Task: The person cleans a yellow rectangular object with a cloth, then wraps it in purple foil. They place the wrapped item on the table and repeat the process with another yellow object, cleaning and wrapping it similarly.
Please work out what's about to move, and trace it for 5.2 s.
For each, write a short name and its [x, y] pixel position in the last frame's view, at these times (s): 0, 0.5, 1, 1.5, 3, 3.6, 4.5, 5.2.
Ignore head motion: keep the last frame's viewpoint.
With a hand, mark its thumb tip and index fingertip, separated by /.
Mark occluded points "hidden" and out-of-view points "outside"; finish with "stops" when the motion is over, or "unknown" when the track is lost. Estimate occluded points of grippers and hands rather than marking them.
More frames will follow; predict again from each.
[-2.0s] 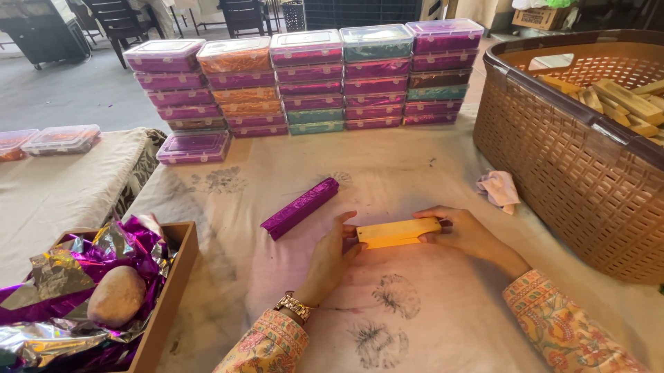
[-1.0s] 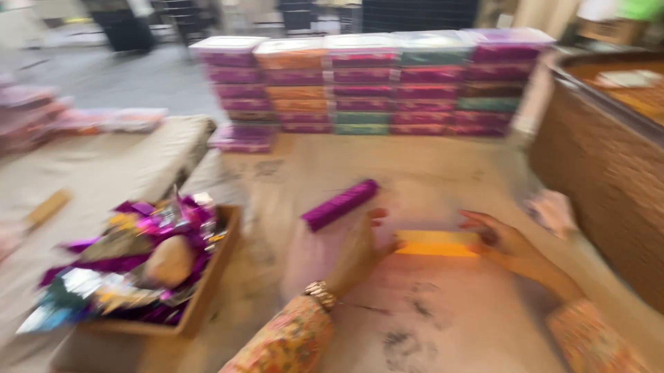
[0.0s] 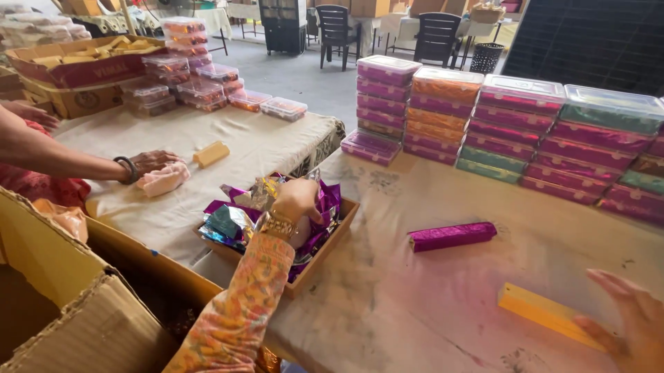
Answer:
purple foil sheet: [306, 212] [306, 212] [314, 203] [319, 200] [406, 192] [551, 309] [584, 310] [555, 284]
smooth oval stone: [299, 228] [297, 225] [290, 177] [293, 177] [304, 213] [298, 229] stops
left hand: [318, 223]/[307, 203] [306, 236]/[277, 191] [310, 182]/[269, 166] [312, 182]/[268, 168] [318, 222]/[291, 195] [520, 298]/[535, 237] [548, 315]/[556, 312] [574, 360]/[587, 303]
right hand: [576, 314]/[596, 272] [371, 232]/[365, 221] [320, 216]/[332, 213] [325, 214]/[320, 201] [451, 192]/[435, 187] [647, 340]/[602, 307] [594, 324]/[591, 292] [626, 318]/[598, 312]

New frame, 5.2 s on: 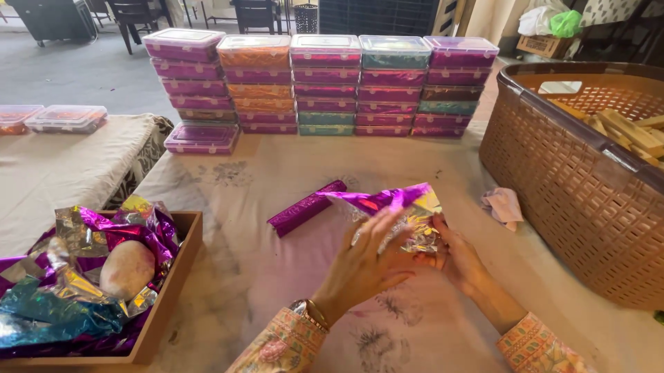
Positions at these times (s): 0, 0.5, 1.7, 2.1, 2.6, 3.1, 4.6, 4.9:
yellow rectangular block: hidden hidden [408, 224] [403, 251] [406, 260] [403, 259] [406, 252] [401, 251]
purple foil sheet: [392, 212] [384, 217] [394, 245] [394, 232] stops
left hand: [414, 272]/[409, 224] [384, 249]/[385, 240] [394, 287]/[401, 280] [394, 292]/[390, 288] [378, 270]/[378, 251] [377, 267]/[369, 251] [380, 266]/[375, 254] [380, 267]/[379, 248]
right hand: [440, 218]/[424, 220] [459, 211]/[420, 223] [422, 243]/[420, 215] [418, 265]/[413, 242] [422, 266]/[413, 249] [423, 255]/[418, 245] [421, 272]/[417, 242] [423, 264]/[415, 244]

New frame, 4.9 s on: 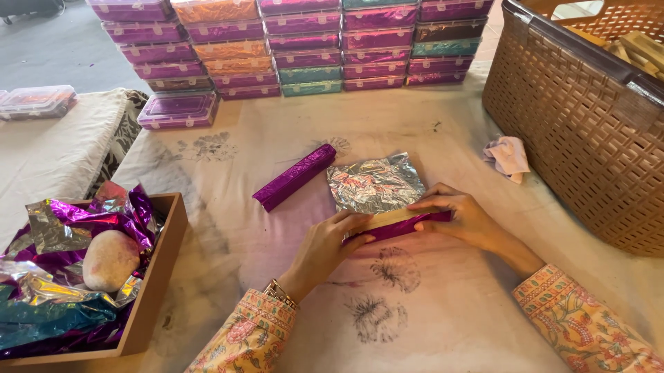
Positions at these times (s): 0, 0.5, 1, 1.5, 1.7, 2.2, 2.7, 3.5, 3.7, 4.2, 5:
purple foil sheet: [382, 195] [384, 205] [387, 210] stops
left hand: [372, 238]/[370, 218] [366, 229]/[361, 225] [354, 232]/[347, 209] [386, 243]/[380, 224] [382, 243]/[378, 221] [380, 243]/[370, 216] [380, 244]/[368, 216] [374, 252]/[372, 226] [374, 249]/[369, 226] [368, 237]/[357, 214] [360, 248]/[357, 221]
right hand: [420, 229]/[411, 209] [421, 220]/[420, 220] [420, 219]/[417, 224] [418, 218]/[417, 224] [420, 219]/[416, 222] [418, 243]/[409, 218] [422, 245]/[411, 222] [425, 241]/[412, 219] [424, 242]/[410, 218] [420, 231]/[414, 212] [418, 224]/[413, 212]

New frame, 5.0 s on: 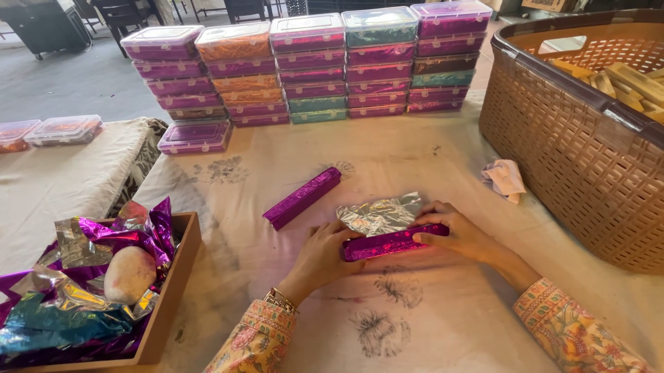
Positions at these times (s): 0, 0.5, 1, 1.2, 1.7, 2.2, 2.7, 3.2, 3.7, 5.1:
purple foil sheet: [389, 229] [390, 229] [391, 232] [393, 232] [393, 233] [394, 237] [397, 238] [400, 237] [397, 242] [396, 244]
left hand: [362, 263]/[359, 237] [362, 263]/[357, 233] [350, 241]/[349, 234] [352, 234]/[350, 227] [358, 233]/[335, 200] [356, 237]/[327, 209] [364, 244]/[350, 207] [363, 244]/[353, 207] [357, 245]/[360, 236] [359, 240]/[363, 236]
right hand: [417, 241]/[413, 229] [418, 237]/[418, 226] [420, 255]/[417, 229] [419, 254]/[415, 229] [420, 255]/[417, 231] [421, 256]/[416, 231] [422, 252]/[416, 229] [424, 233]/[426, 187] [428, 247]/[424, 227] [420, 246]/[419, 228]

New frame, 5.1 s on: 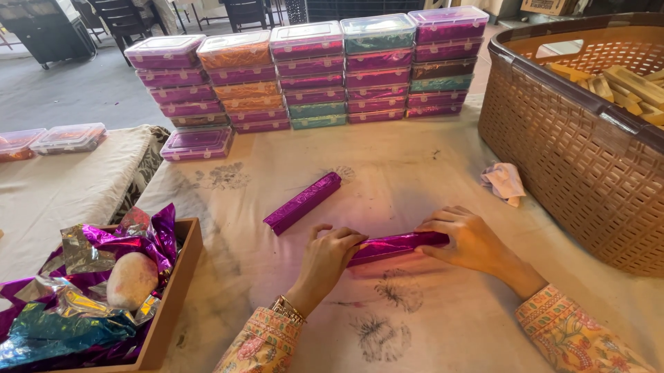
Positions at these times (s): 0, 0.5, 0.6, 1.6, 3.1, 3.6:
purple foil sheet: [397, 247] [395, 246] [394, 246] [380, 230] [306, 209] [306, 207]
left hand: [361, 243]/[365, 239] [369, 252]/[365, 244] [368, 252]/[367, 244] [356, 254]/[350, 231] [296, 230]/[282, 220] [301, 225]/[288, 215]
right hand: [421, 249]/[420, 231] [420, 245]/[419, 235] [419, 245]/[420, 236] [424, 221]/[420, 202] [476, 170]/[482, 172] [520, 175]/[526, 179]

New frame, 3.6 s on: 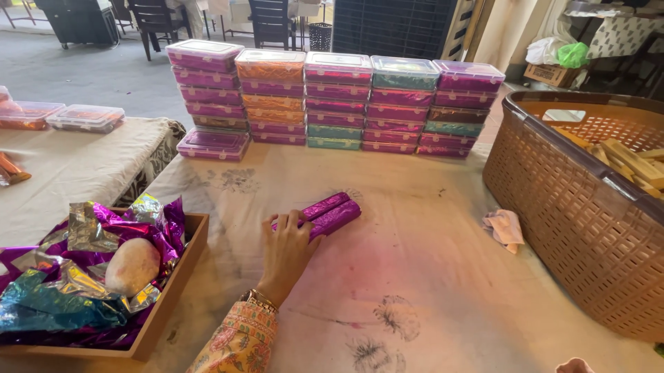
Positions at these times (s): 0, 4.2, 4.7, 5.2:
purple foil sheet: [328, 222] [334, 203] stops
pair of yellow rectangular bars: hidden [613, 52] [416, 257] [416, 245]
small pink cloth: [504, 228] [504, 228] [504, 228] [509, 205]
right hand: [532, 225]/[536, 231] outside/[653, 18] [419, 270]/[408, 233] [499, 219]/[499, 207]

